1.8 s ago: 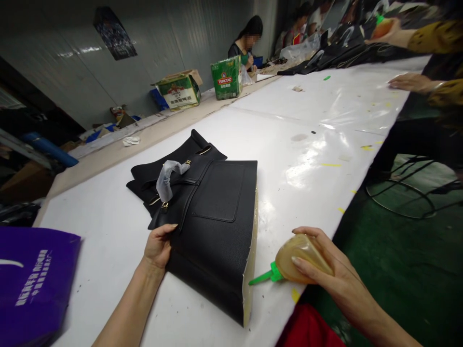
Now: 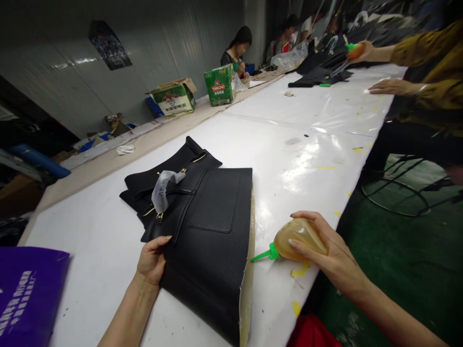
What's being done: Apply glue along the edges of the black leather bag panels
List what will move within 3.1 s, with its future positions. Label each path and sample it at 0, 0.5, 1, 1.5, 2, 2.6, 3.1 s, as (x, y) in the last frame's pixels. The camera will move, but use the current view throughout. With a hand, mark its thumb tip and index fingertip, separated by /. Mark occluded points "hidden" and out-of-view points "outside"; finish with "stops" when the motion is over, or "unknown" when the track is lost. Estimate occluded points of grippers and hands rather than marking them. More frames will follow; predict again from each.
black leather bag body with wrapped handle: (203, 243) (202, 243) (203, 244) (204, 243) (202, 245) (201, 237) (200, 229)
glue bottle with green nozzle: (297, 241) (297, 238) (295, 271) (295, 267) (296, 250) (299, 220) (297, 207)
right hand: (292, 241)/(294, 222) (296, 236)/(299, 219) (293, 262)/(292, 239) (293, 268)/(292, 245) (295, 252)/(296, 232) (295, 218)/(301, 204) (294, 204)/(298, 192)

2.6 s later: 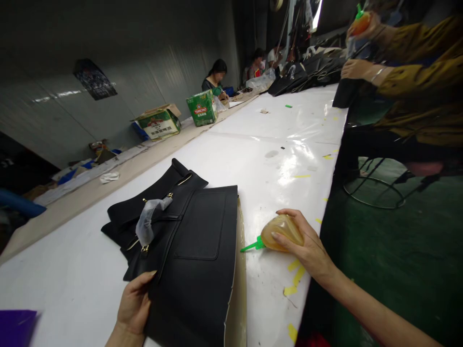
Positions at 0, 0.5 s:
glue bottle with green nozzle: (279, 234) (277, 220)
right hand: (275, 232)/(280, 217) (273, 218)/(276, 205)

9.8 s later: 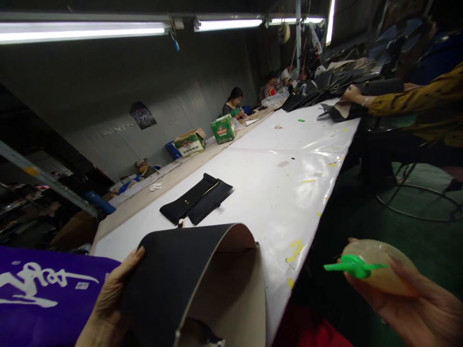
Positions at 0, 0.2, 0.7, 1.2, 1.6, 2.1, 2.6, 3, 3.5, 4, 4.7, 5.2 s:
black leather bag body with wrapped handle: (190, 284) (196, 283) (194, 261) (209, 249) (219, 241) (219, 239) (221, 236) (221, 234) stops
glue bottle with green nozzle: (376, 268) (380, 268) (381, 260) (380, 254) (333, 232) (295, 207) (289, 208) (288, 207) (287, 204) (285, 200) stops
left hand: (154, 257)/(153, 247) (160, 256)/(156, 245) (156, 237)/(149, 227) unknown
right hand: (384, 262)/(367, 243) (386, 263)/(368, 242) (389, 254)/(371, 235) (388, 245)/(348, 230) (336, 225)/(331, 214) (291, 205)/(297, 195) (286, 204)/(291, 197) (284, 202)/(289, 196) (282, 201)/(286, 194) (282, 199)/(286, 192) (281, 198)/(284, 192) (283, 196)/(286, 188)

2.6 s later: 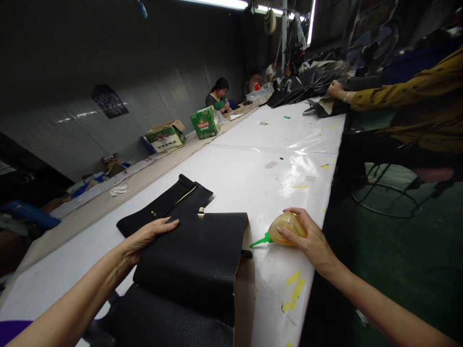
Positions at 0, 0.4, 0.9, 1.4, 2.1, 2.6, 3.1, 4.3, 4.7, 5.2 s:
black leather bag body with wrapped handle: (187, 284) (187, 280) (188, 278) (189, 277) (190, 275) (190, 275) (190, 273) (187, 279) stops
glue bottle with green nozzle: (284, 229) (282, 227) (281, 223) (278, 217) (278, 217) (278, 212) (277, 215) (287, 234) stops
right hand: (280, 226)/(286, 213) (277, 221)/(282, 211) (274, 219)/(279, 208) (274, 217)/(278, 206) (273, 215)/(276, 204) (275, 212)/(278, 200) (273, 212)/(277, 201) (282, 229)/(285, 218) stops

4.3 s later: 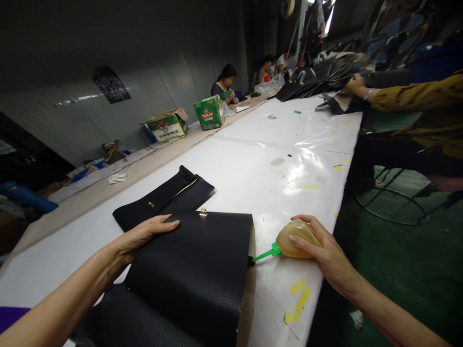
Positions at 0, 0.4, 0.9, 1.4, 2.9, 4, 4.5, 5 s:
glue bottle with green nozzle: (296, 240) (296, 241) (295, 240) (299, 243) (300, 246) (295, 263) (298, 254) (299, 260)
right hand: (292, 235)/(295, 222) (292, 237)/(294, 223) (294, 236)/(297, 222) (296, 236)/(300, 223) (297, 244)/(300, 228) (293, 256)/(294, 237) (296, 254)/(300, 235) (298, 257)/(301, 238)

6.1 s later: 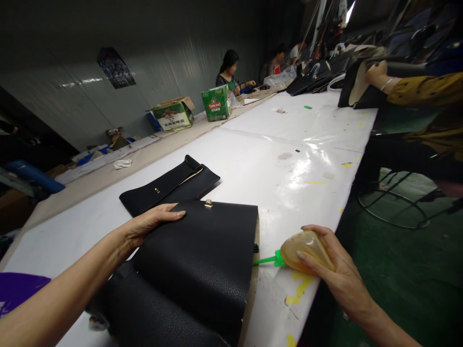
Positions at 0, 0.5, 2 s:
glue bottle with green nozzle: (302, 254) (305, 259) (307, 268)
right hand: (302, 251)/(305, 234) (305, 261)/(307, 242) (307, 268)/(310, 248)

